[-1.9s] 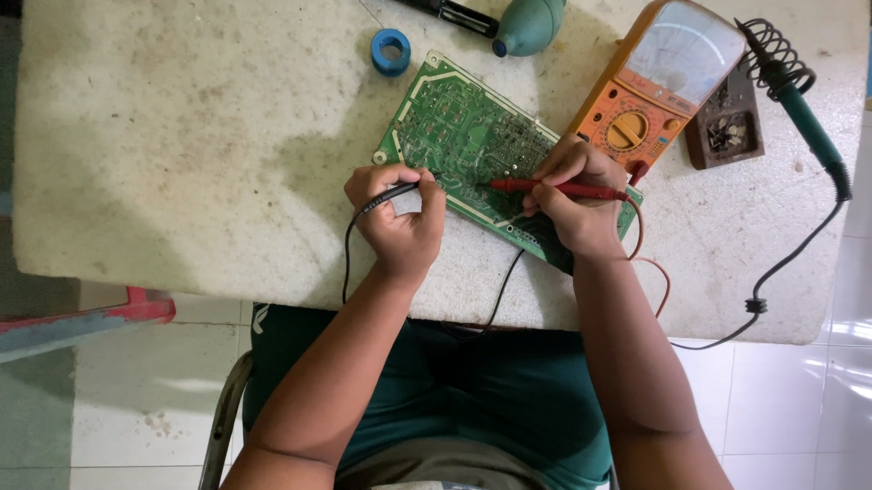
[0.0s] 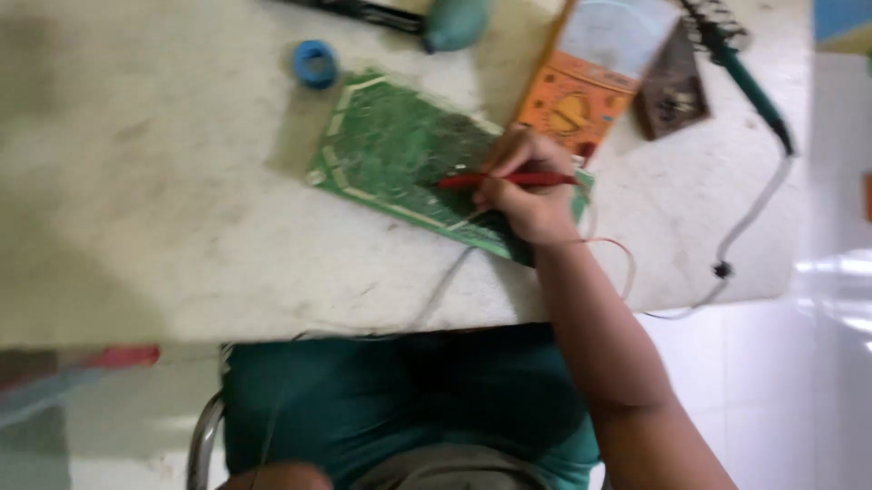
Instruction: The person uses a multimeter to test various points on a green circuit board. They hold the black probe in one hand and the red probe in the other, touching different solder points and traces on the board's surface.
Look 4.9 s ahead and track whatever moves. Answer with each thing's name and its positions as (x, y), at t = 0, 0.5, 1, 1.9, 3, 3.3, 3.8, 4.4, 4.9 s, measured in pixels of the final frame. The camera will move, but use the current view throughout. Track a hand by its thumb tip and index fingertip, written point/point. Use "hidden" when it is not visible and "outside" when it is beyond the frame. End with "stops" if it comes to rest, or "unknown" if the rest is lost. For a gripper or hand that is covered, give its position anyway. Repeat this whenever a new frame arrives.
red multimeter probe: (507, 180) (466, 183) (504, 176) (568, 270) (566, 238) (565, 239) (566, 240) (567, 267) (563, 267)
right hand: (482, 178)/(500, 177) (443, 182)/(457, 180) (483, 173)/(498, 174) (531, 260)/(553, 260) (537, 236)/(553, 233) (538, 236)/(552, 235) (535, 237)/(552, 236) (534, 255)/(555, 261) (528, 256)/(549, 261)

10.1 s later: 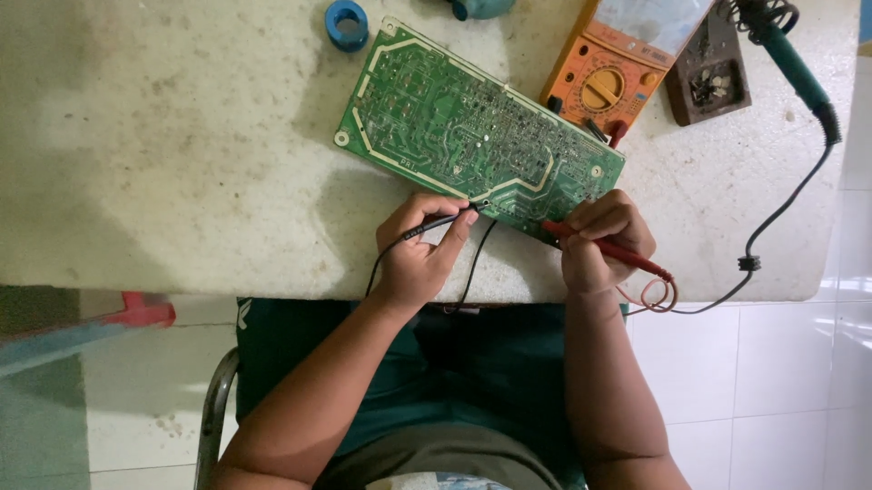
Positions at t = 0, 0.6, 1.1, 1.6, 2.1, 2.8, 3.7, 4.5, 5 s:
black multimeter probe: (439, 222) (410, 202) (452, 194) stops
left hand: (474, 208)/(455, 211) (452, 186)/(432, 191) (486, 178)/(476, 171) stops
right hand: (571, 236)/(592, 241) (570, 237)/(592, 242) (572, 237)/(595, 242) (571, 236)/(593, 241) (572, 236)/(594, 239) (581, 227)/(602, 241) (572, 217)/(588, 234) stops

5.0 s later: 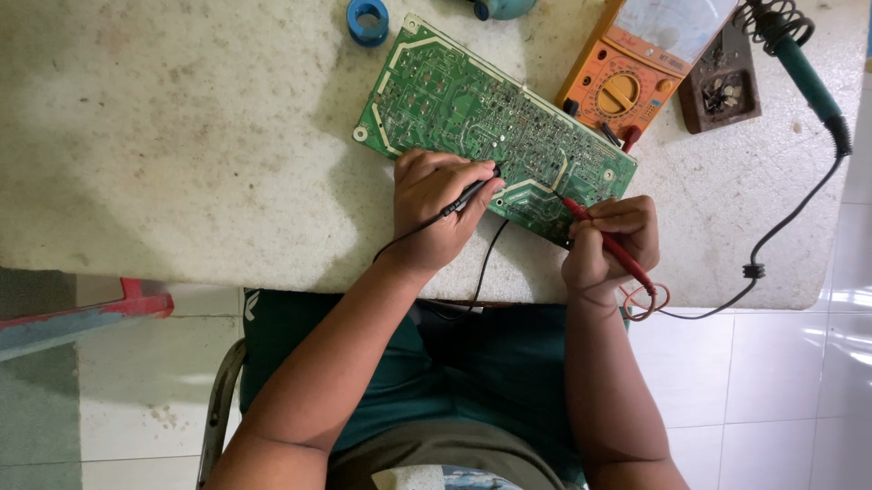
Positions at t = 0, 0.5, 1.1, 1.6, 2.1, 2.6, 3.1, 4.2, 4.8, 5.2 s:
red multimeter probe: (608, 241) (614, 240) (647, 209) (640, 213) (639, 211) (640, 209) (631, 208) stops
black multimeter probe: (469, 192) (469, 193) (468, 189) (472, 203) (454, 178) (455, 176) (454, 177) (455, 177) (455, 179) (470, 161)
left hand: (499, 178)/(491, 174) (499, 177)/(492, 173) (498, 176)/(489, 169) (499, 184)/(496, 183) (485, 163)/(476, 158) (485, 164)/(475, 156) (485, 162)/(476, 156) (485, 160)/(476, 155) (487, 164)/(478, 156) (503, 145)/(500, 139)
right hand: (589, 219)/(600, 233) (593, 216)/(606, 235) (618, 200)/(638, 203) (618, 197)/(638, 209) (620, 196)/(639, 208) (620, 196)/(640, 206) (614, 193)/(631, 208) stops

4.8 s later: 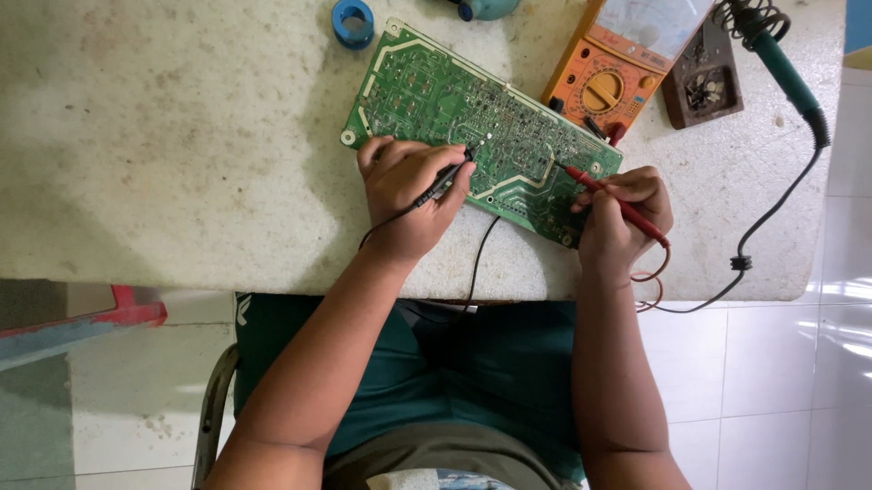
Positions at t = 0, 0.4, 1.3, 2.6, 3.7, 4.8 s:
black multimeter probe: (443, 178) (457, 160) stops
left hand: (474, 163)/(465, 155) (489, 143)/(485, 137) (483, 145)/(481, 146) stops
right hand: (599, 191)/(613, 202) (600, 191)/(614, 202) (602, 191)/(615, 203) (608, 182)/(616, 194) (603, 175)/(611, 183) (601, 175)/(613, 184)

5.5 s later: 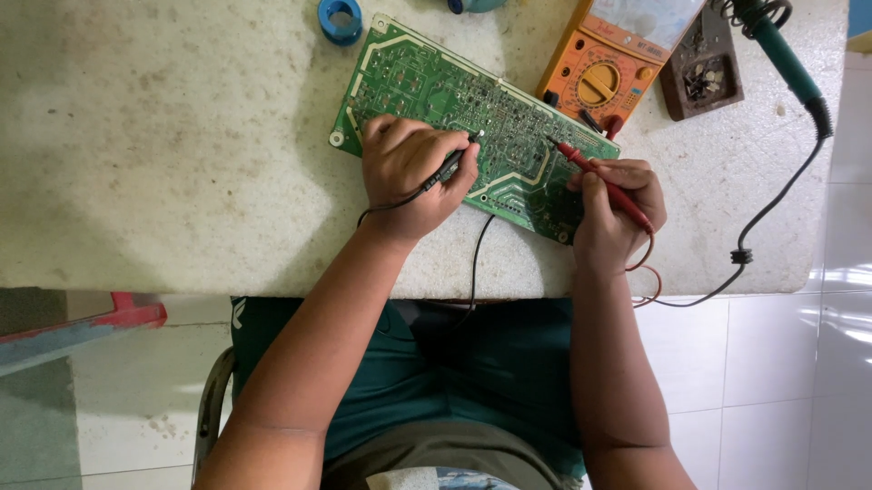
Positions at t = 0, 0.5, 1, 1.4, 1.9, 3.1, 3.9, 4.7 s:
red multimeter probe: (605, 184) (603, 184) (603, 184) (603, 184) (603, 185) (637, 132) (602, 151) (601, 150)
right hand: (593, 171)/(602, 178) (590, 169)/(599, 178) (590, 169)/(599, 178) (588, 171)/(599, 177) (589, 170)/(598, 177) (609, 121)/(629, 120) (579, 137)/(592, 142) (580, 135)/(592, 142)

